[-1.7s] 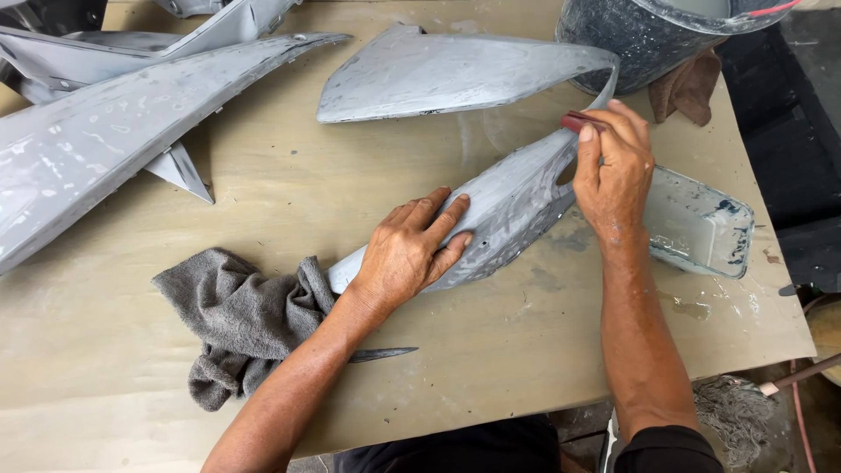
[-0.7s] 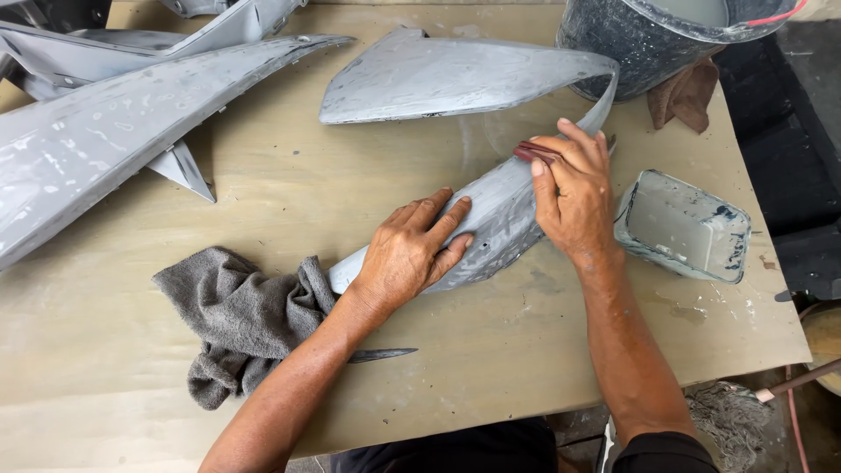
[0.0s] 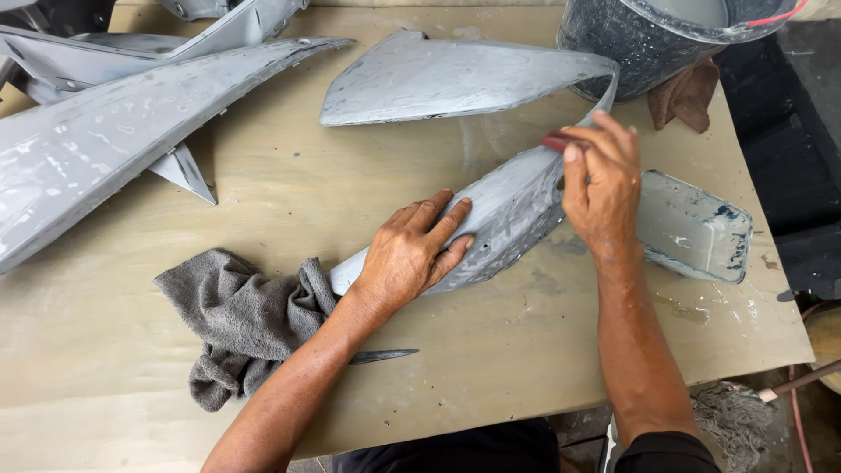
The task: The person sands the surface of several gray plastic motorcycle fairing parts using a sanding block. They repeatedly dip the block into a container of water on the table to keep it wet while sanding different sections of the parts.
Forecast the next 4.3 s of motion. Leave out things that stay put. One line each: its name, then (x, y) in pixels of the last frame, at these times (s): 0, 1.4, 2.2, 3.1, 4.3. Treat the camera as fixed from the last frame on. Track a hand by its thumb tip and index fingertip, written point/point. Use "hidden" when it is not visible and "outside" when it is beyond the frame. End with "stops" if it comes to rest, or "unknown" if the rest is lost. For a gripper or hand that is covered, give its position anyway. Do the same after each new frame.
dark red sanding block: (561, 142) (564, 136) (561, 145) (525, 182) (513, 193)
right hand: (572, 143)/(558, 143) (572, 142)/(559, 140) (566, 153)/(551, 142) (528, 192)/(516, 176) (513, 206)/(504, 188)

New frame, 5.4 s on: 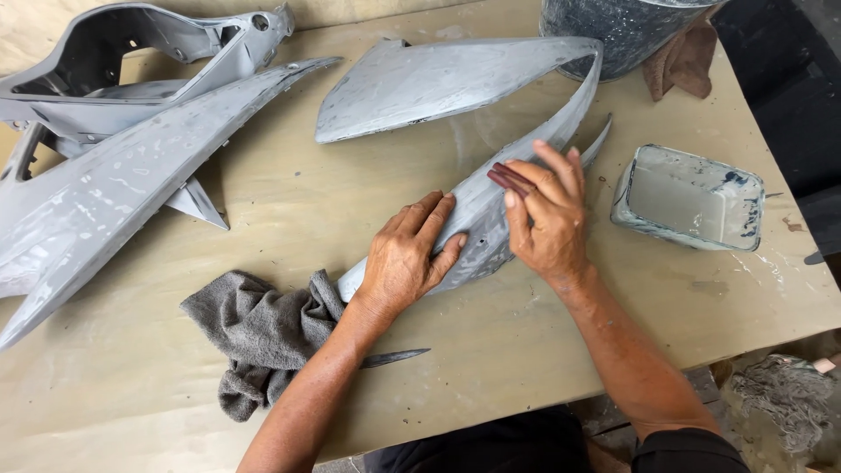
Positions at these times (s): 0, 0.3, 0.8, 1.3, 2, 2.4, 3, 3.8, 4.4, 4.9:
dark red sanding block: (510, 180) (505, 178) (510, 174) (492, 196) (513, 175) (533, 156) (542, 138) (484, 180) (493, 169) (478, 198)
left hand: (463, 236)/(453, 197) (463, 235)/(453, 198) (464, 234)/(470, 203) (467, 236)/(471, 207) (465, 234)/(469, 207) (464, 237)/(468, 208) (464, 236)/(467, 209) (460, 237)/(459, 207) (461, 236)/(442, 209) (462, 240)/(440, 205)
right hand: (511, 189)/(501, 177) (505, 188)/(499, 175) (512, 183)/(503, 172) (491, 207)/(482, 195) (515, 184)/(505, 175) (534, 165)/(522, 153) (544, 145)/(535, 136) (484, 189)/(479, 186) (491, 182)/(491, 177) (477, 210)/(473, 201)

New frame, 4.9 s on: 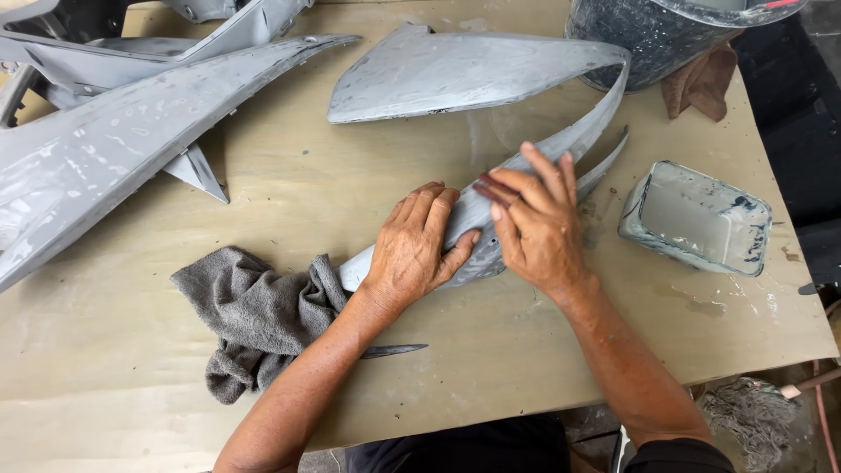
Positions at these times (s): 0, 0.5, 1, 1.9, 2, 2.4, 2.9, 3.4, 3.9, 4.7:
dark red sanding block: (494, 191) (507, 189) (508, 195) (507, 190) (519, 181) (522, 174) (493, 193) (509, 178) (504, 177) (488, 187)
left hand: (475, 231)/(456, 194) (474, 231)/(456, 189) (472, 230)/(456, 188) (472, 231)/(457, 188) (473, 230)/(457, 188) (470, 230)/(456, 188) (471, 230)/(456, 188) (471, 230)/(456, 188) (473, 229)/(461, 195) (473, 228)/(474, 200)
right hand: (493, 202)/(488, 193) (508, 198)/(503, 187) (507, 205)/(499, 189) (506, 203)/(501, 190) (517, 194)/(513, 178) (520, 187)/(515, 180) (488, 206)/(483, 191) (509, 185)/(506, 184) (504, 187)/(500, 183) (487, 196)/(483, 192)

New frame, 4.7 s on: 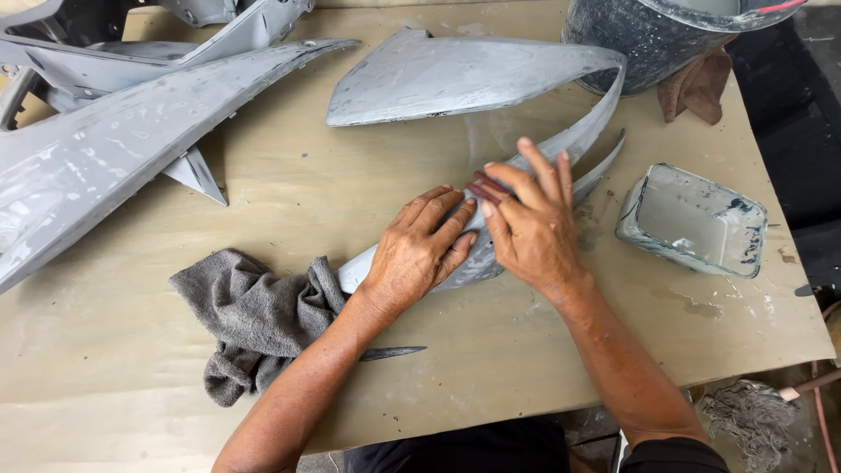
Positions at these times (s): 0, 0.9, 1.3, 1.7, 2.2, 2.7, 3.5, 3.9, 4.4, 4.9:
dark red sanding block: (488, 189) (527, 164) (527, 171) (547, 149) (556, 151) (559, 157) (569, 159) (563, 159) (558, 160) (573, 149)
gray V-shaped fairing panel: (482, 217) (501, 203) (494, 206) (492, 199) (487, 200) (485, 201) (477, 211) (464, 220) stops
left hand: (472, 230)/(474, 202) (474, 229)/(484, 198) (472, 227)/(488, 200) (502, 209)/(478, 205) (507, 223)/(504, 164) (504, 213)/(496, 161) (493, 227)/(504, 178) (518, 206)/(513, 167) (519, 205)/(519, 163) (518, 205)/(526, 164)
right hand: (487, 198)/(483, 195) (531, 172)/(524, 170) (530, 181)/(524, 178) (548, 162)/(540, 159) (555, 163)/(548, 156) (556, 172)/(547, 156) (571, 168)/(557, 160) (564, 169)/(553, 165) (560, 168)/(556, 167) (572, 160)/(563, 152)

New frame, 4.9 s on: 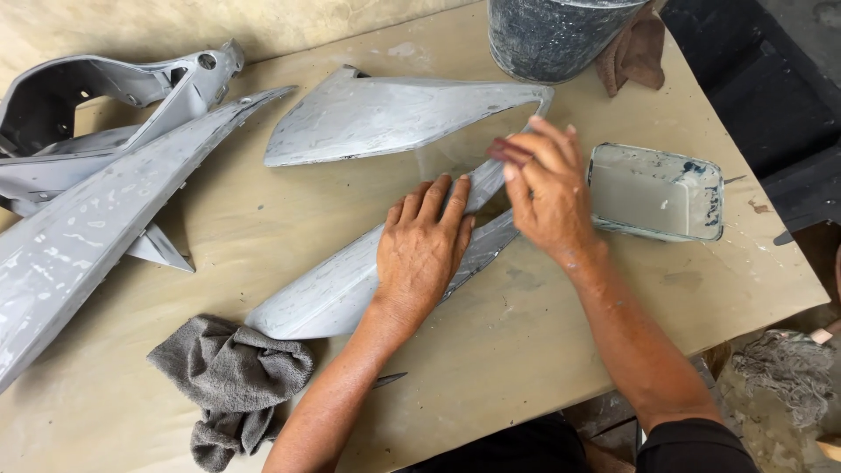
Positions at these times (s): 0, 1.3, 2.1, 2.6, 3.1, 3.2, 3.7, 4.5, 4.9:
dark red sanding block: (509, 152) hidden (587, 146) (532, 129) (511, 148) (523, 130) (497, 155) (494, 158) (500, 152)
gray V-shaped fairing panel: (434, 234) (416, 230) (423, 231) stops
left hand: (468, 217)/(465, 177) (645, 226)/(620, 219) (485, 190)/(466, 153) (464, 222)/(444, 177) (466, 221)/(444, 178) (465, 221)/(444, 177) (464, 220)/(449, 177) stops
right hand: (509, 164)/(502, 157) (643, 214)/(638, 221) (583, 168)/(578, 167) (529, 150)/(524, 147) (509, 164)/(512, 181) (522, 146)/(529, 163) (494, 170)/(492, 184) (495, 170)/(497, 181) (495, 164)/(503, 173)

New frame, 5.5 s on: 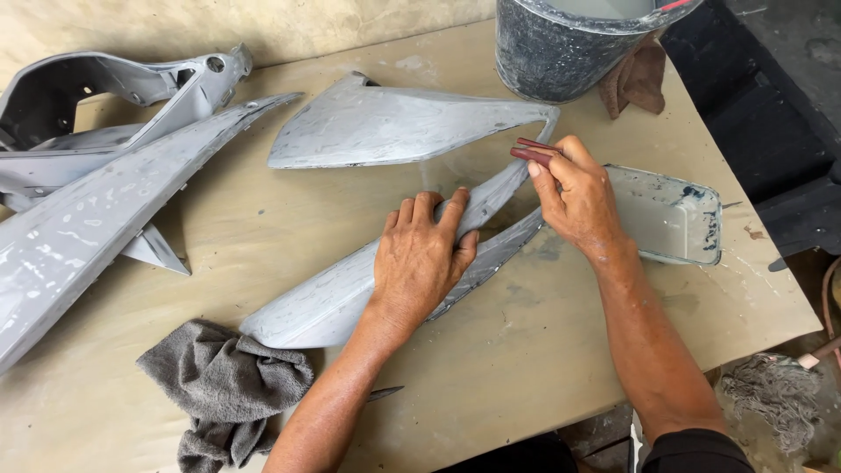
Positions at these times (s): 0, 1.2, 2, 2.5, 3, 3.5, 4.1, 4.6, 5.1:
dark red sanding block: (532, 151) (558, 132) (539, 142) (532, 149) (513, 167) (505, 176) (489, 188) (500, 174) (482, 190)
right hand: (533, 166)/(525, 165) (552, 147)/(549, 154) (543, 152)/(535, 161) (531, 165)/(528, 169) (512, 179)/(506, 190) (504, 189)/(505, 194) (484, 204)/(485, 205) (496, 183)/(499, 186) (477, 202)/(474, 202)

